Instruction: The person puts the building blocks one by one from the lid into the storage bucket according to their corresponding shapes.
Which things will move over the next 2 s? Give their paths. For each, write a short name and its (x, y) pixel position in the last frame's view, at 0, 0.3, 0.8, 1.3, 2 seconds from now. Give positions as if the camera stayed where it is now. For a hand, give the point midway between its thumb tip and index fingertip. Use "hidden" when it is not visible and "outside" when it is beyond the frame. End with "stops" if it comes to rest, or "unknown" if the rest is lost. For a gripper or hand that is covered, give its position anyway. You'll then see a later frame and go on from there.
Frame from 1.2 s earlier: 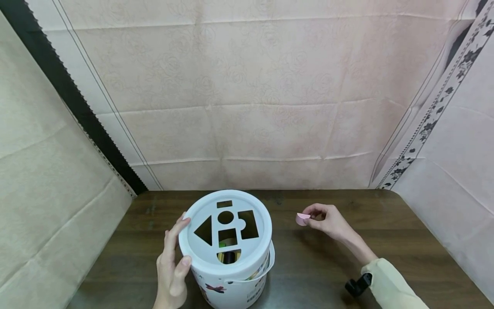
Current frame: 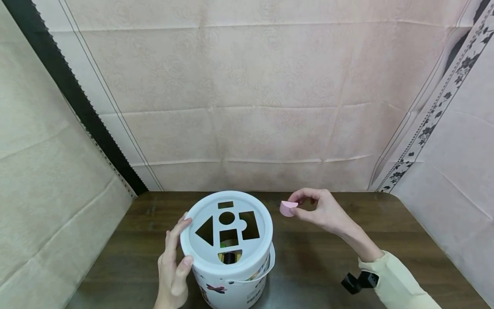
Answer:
pink semicircle block: (288, 209) (285, 208) (266, 222) (246, 238) (231, 250)
right hand: (289, 208) (286, 208) (266, 221) (246, 236) (231, 249)

